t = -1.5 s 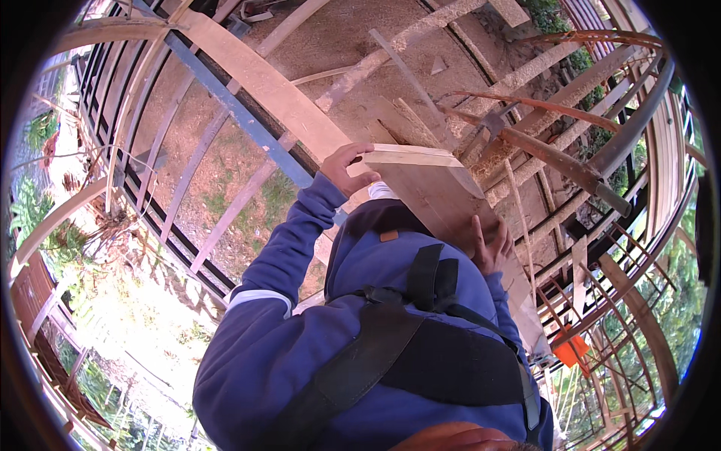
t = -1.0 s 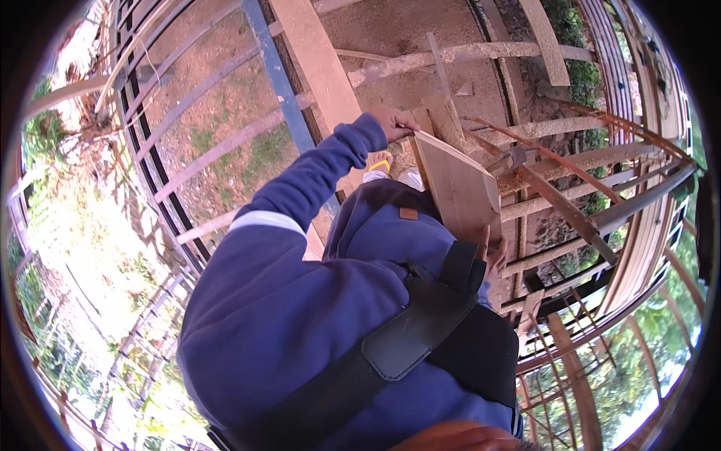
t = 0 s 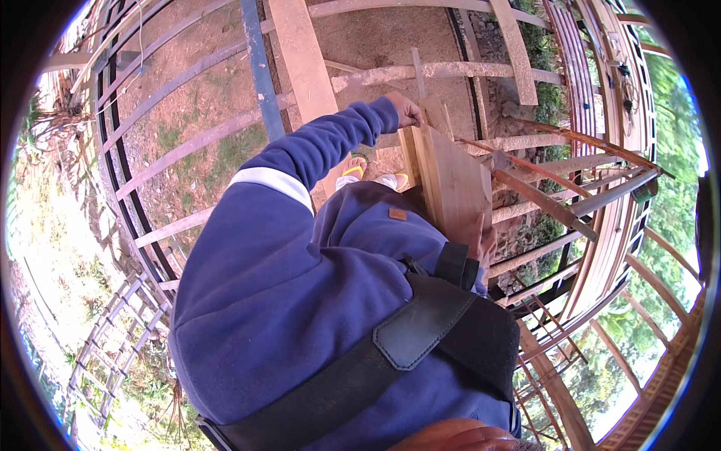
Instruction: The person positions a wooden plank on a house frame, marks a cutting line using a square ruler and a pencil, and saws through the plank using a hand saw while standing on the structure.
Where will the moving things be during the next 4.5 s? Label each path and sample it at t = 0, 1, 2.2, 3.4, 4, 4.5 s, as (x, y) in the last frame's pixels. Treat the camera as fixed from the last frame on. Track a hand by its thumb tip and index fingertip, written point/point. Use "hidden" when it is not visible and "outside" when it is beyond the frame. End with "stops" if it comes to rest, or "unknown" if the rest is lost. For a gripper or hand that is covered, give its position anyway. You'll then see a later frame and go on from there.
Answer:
short angle-cut wooden plank: (460, 186) (454, 192) (463, 266) (467, 268) (464, 267) (467, 273)
left hand: (418, 125)/(420, 121) (417, 121)/(417, 117) (400, 78)/(401, 75) (412, 70)/(413, 77) (402, 79)/(404, 77) (408, 62)/(411, 59)
right hand: (454, 235)/(483, 211) (442, 240)/(484, 215) (436, 318)/(441, 317) (442, 313)/(442, 312) (440, 314)/(441, 313) (370, 252)/(369, 252)

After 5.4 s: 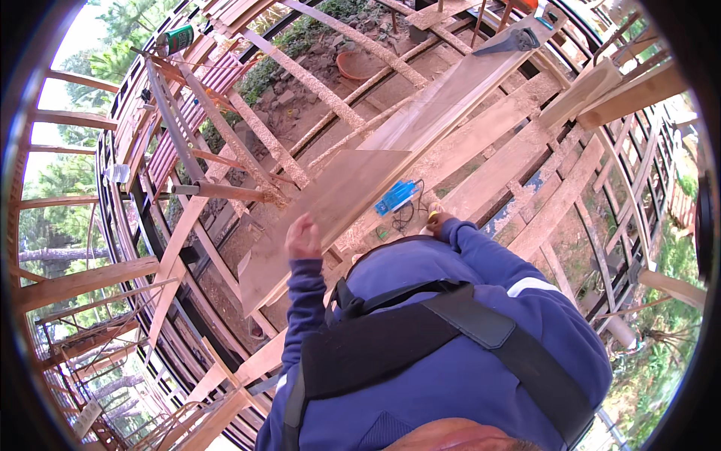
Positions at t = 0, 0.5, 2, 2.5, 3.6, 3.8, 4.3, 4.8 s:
square ruler with teal handle: (545, 23) (545, 23) (545, 23) (545, 23) (545, 23) (545, 23) (545, 23) (545, 5)
left hand: (314, 226)/(306, 215) (405, 154)/(403, 152) (419, 154)/(415, 150) (432, 120)/(422, 119) (517, 40)/(517, 41) (520, 68)/(520, 69) (564, 172)/(565, 180) (550, 138)/(549, 145)
right hand: (426, 226)/(428, 223) (511, 230)/(510, 233) (484, 280)/(484, 280) (527, 234)/(525, 237) (569, 106)/(570, 110) (557, 62)/(557, 65) (535, 20)/(539, 17) (534, 19)/(536, 17)

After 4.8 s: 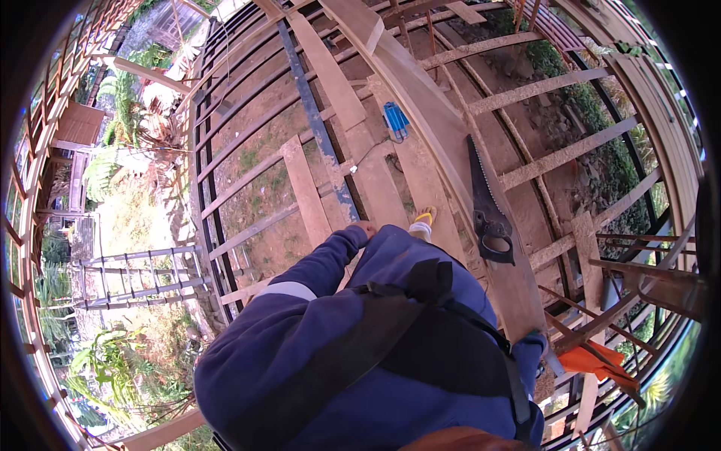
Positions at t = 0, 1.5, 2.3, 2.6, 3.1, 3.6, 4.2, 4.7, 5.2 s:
square ruler with teal handle: (553, 361) (364, 105) (380, 26) (382, 28) (380, 16) (376, 20) (363, 53) (383, 39) (393, 32)
left hand: (378, 233)/(374, 234) (396, 141)/(402, 146) (359, 49)/(359, 48) (377, 21)/(375, 11) (377, 26)/(377, 14) (378, 26)/(377, 14) (377, 25)/(378, 14) (365, 39)/(356, 27) (380, 68)/(376, 66)
right hand: (541, 336)/(543, 347) (400, 166)/(398, 170) (395, 51)/(399, 54) (392, 51)/(395, 53) (388, 37)/(392, 40) (382, 40)/(386, 45) (367, 84)/(369, 88) (394, 78)/(400, 76) (411, 72)/(412, 70)

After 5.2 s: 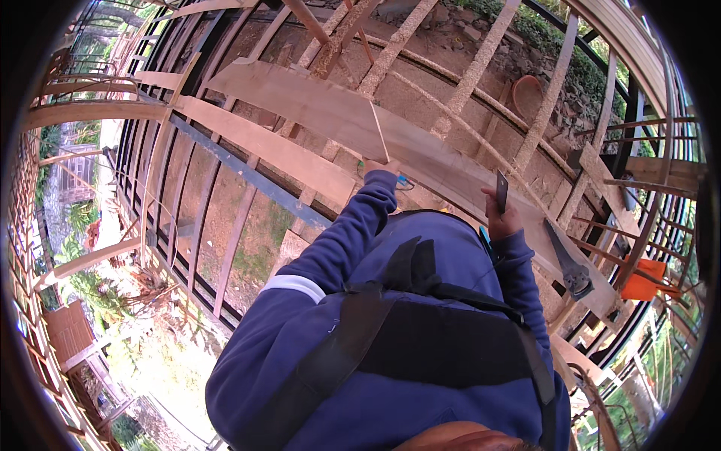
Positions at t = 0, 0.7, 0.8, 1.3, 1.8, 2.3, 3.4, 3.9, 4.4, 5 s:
short angle-cut wooden plank: (304, 101) (301, 112) (297, 111) (307, 117) (425, 157) (561, 259) (458, 322) (505, 293) (513, 280) (513, 280)
square ruler with teal handle: (500, 197) (509, 238) (505, 259) (460, 336) (510, 332) (517, 368) hidden hidden (464, 376) (534, 330)
left hand: (395, 163)/(384, 159) (281, 123)/(298, 122) (279, 118)/(296, 119) (290, 117)/(305, 117) (398, 155)/(408, 150) (579, 258)/(577, 244) (475, 324)/(463, 320) (503, 291)/(493, 286) (483, 321)/(483, 318) (505, 330)/(509, 325)
right hand: (488, 197)/(484, 191) (500, 237)/(498, 233) (495, 258)/(494, 254) (446, 334)/(444, 338) (506, 328)/(502, 328) (521, 362)/(514, 356) (343, 308)/(337, 301) (350, 320)/(346, 316) (468, 371)/(466, 367) (556, 319)/(558, 303)

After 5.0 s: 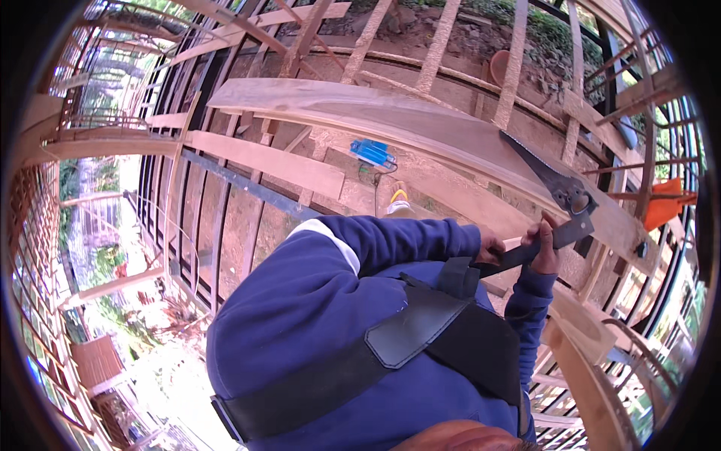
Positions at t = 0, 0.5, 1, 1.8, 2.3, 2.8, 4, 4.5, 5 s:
square ruler with teal handle: (527, 253) (360, 132) (317, 126) (324, 100) stops
left hand: (494, 263)/(499, 259) (375, 156)/(379, 158) (325, 138)/(329, 142) (325, 121)/(319, 94) (327, 122)/(320, 93) (326, 127)/(324, 95) (326, 131)/(325, 95) unknown
right hand: (545, 224)/(543, 209) (387, 179)/(387, 180) (343, 154)/(344, 155) (337, 123)/(334, 130) stops

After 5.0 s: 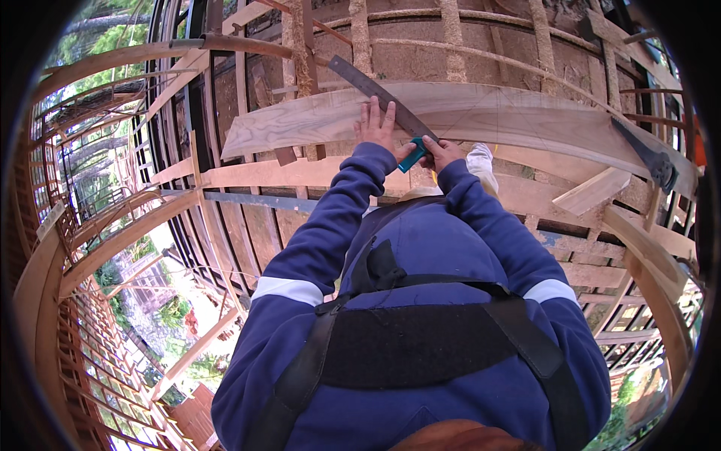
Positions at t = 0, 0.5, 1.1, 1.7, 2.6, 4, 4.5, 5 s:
square ruler with teal handle: (391, 106) (392, 107) (389, 106) (395, 101) (387, 97) (380, 94) stops
hand saw with black handle: (650, 158) (650, 158) (650, 158) (650, 158) (651, 159) (461, 160) (463, 160) (454, 152)
right hand: (425, 134)/(422, 144) (426, 134)/(422, 143) (424, 135)/(422, 144) (565, 163)/(566, 160) (656, 191)/(663, 181) (491, 195)/(491, 177) (493, 195)/(493, 176) (483, 187)/(483, 170)

